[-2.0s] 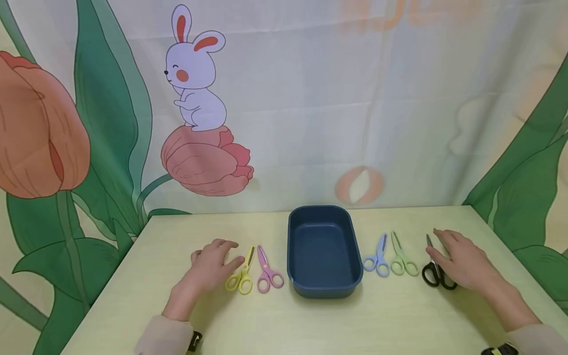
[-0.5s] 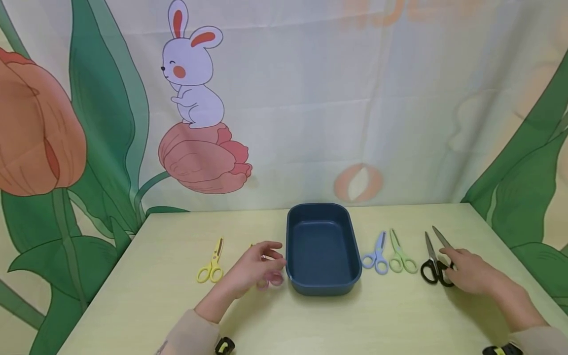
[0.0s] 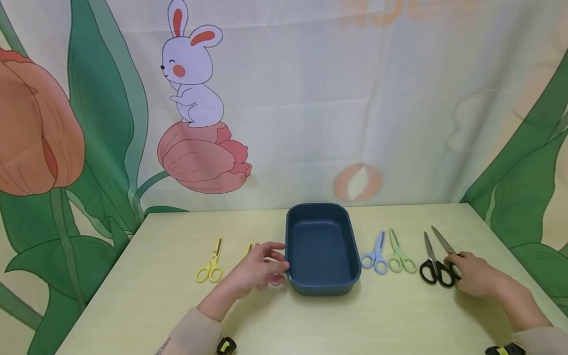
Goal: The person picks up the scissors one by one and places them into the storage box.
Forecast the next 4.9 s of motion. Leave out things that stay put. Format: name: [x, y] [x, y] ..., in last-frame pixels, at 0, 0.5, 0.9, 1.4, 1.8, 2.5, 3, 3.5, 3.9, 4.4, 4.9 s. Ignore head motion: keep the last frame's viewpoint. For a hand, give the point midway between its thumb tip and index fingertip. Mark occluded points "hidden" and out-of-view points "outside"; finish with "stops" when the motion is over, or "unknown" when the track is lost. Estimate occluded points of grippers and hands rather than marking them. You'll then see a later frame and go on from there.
black-handled scissors: [449, 252] [450, 253] [454, 254] [460, 247] [449, 240] [413, 231] [385, 224] [362, 220] [343, 229] [331, 238] [330, 254]

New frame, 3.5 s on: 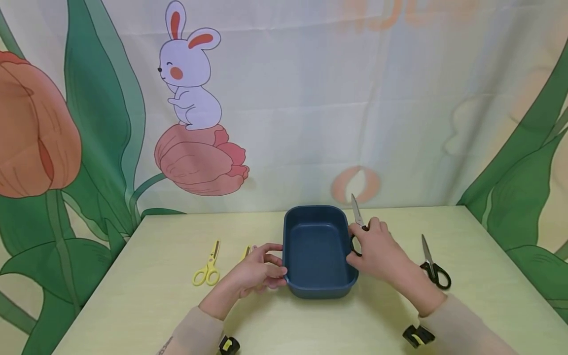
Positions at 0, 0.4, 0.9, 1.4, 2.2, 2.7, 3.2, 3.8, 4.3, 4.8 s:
black-handled scissors: [359, 223] [340, 231] [328, 241] [328, 257] stops
black-handled scissors: [430, 263] [430, 263] [430, 263] [430, 263] [430, 263] [430, 263] [430, 263] [425, 253] [427, 255] [429, 257]
right hand: [338, 237] [323, 234] [314, 238] [309, 257] [311, 247] [338, 228] [365, 232] [391, 250] unknown

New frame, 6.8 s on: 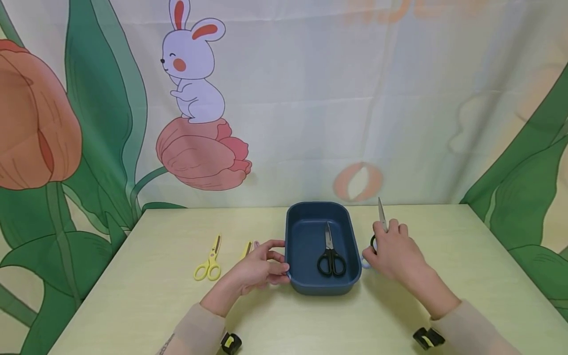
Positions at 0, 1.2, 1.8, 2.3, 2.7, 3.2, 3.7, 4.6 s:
black-handled scissors: [384, 227] [326, 232] [312, 245] [308, 249] [307, 251] [307, 254] stops
right hand: [359, 235] [307, 235] [292, 246] [288, 248] [288, 251] [291, 248] [298, 246] [319, 230]

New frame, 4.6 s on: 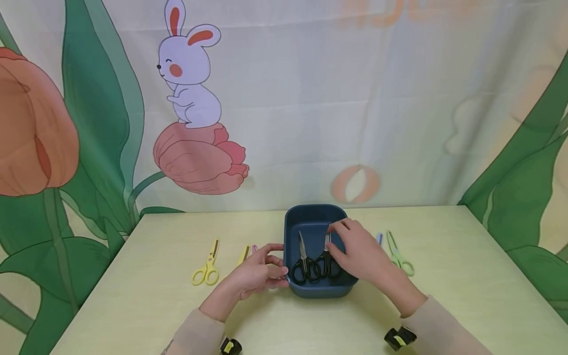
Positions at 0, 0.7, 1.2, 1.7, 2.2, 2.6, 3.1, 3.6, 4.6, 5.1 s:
light green scissors: [397, 255] [397, 255] [397, 255] [395, 248] [396, 250] [396, 250] [396, 254] [400, 252] [385, 236] [366, 229]
right hand: [317, 233] [353, 231] [366, 237] [373, 244] [371, 250] [371, 253] [372, 254] [371, 252] [358, 241] [344, 238]

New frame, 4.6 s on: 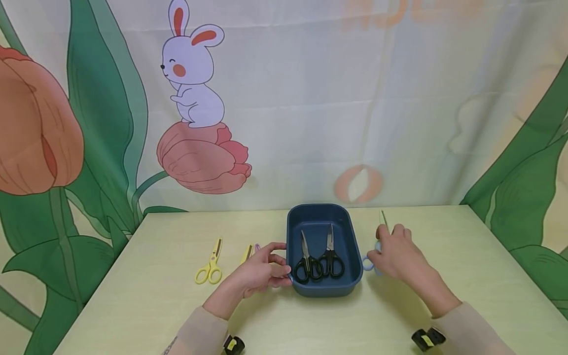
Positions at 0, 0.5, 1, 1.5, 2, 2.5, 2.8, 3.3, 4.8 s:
light green scissors: [388, 231] [369, 224] [345, 226] [329, 233] [329, 243] [329, 248] [329, 249] [326, 251] [331, 255]
right hand: [360, 238] [347, 235] [328, 240] [313, 244] [310, 249] [310, 251] [309, 251] [312, 246] [351, 246]

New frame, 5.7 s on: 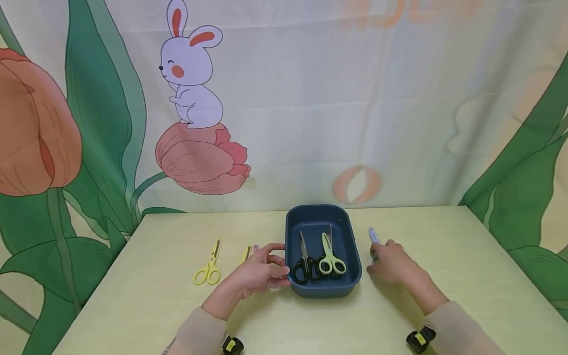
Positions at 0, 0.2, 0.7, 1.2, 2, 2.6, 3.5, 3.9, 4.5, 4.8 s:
light blue scissors: [376, 247] [377, 247] [378, 247] [378, 243] [374, 226] [354, 225] [330, 235] [331, 241] [330, 247] [328, 249]
right hand: [355, 253] [356, 254] [357, 255] [356, 252] [351, 234] [333, 237] [314, 247] [312, 248] stops

